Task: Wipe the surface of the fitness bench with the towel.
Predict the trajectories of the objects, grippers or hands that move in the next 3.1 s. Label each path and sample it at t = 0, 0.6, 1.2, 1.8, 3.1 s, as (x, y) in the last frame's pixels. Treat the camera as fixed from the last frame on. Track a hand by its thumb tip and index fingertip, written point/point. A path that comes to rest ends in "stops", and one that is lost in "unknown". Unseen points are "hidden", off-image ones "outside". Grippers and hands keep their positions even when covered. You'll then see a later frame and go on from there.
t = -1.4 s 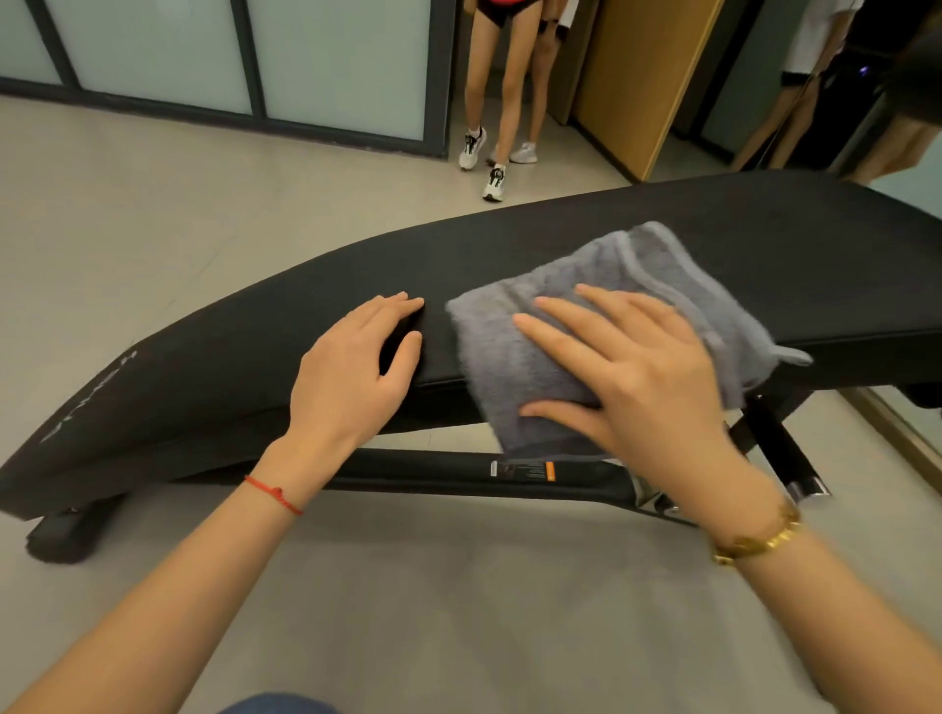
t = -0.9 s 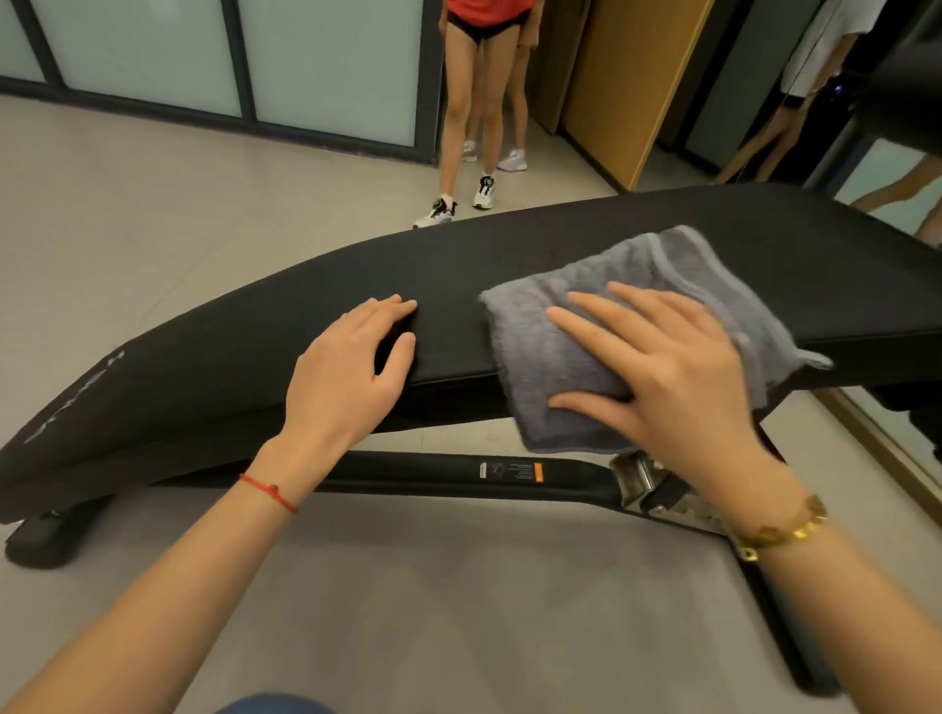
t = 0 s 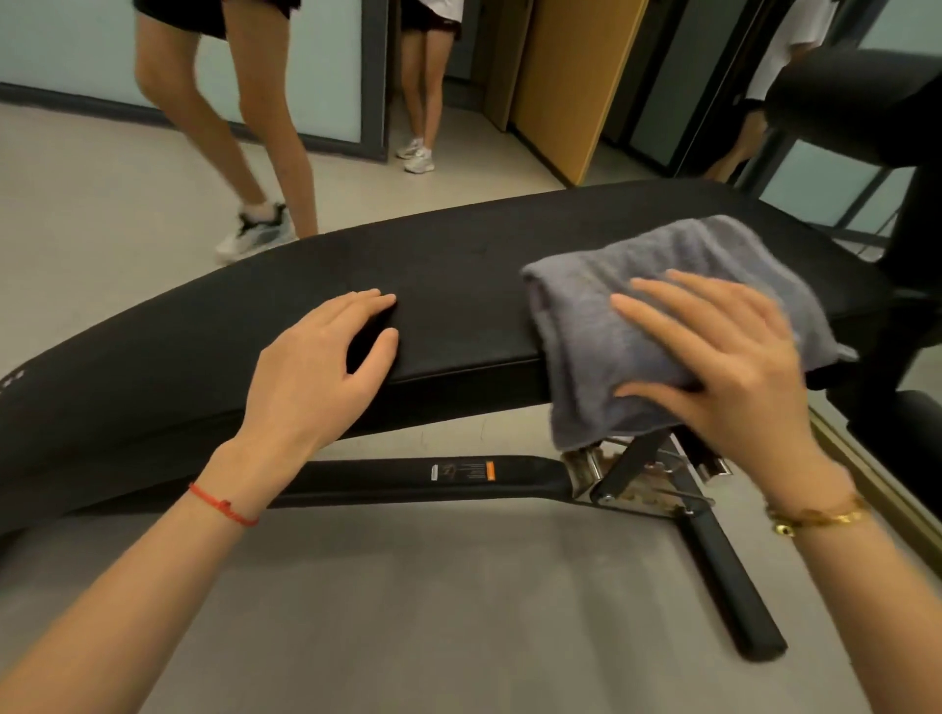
gray towel: (670, 327) (747, 323) (735, 326) (680, 326) (500, 343)
left hand: (392, 327)/(394, 287) (455, 312)/(457, 271) (451, 312)/(453, 273) (414, 319)/(416, 280) (302, 336)/(310, 299)
right hand: (613, 369)/(631, 290) (691, 356)/(714, 278) (669, 348)/(699, 274) (602, 365)/(627, 284) (440, 393)/(465, 311)

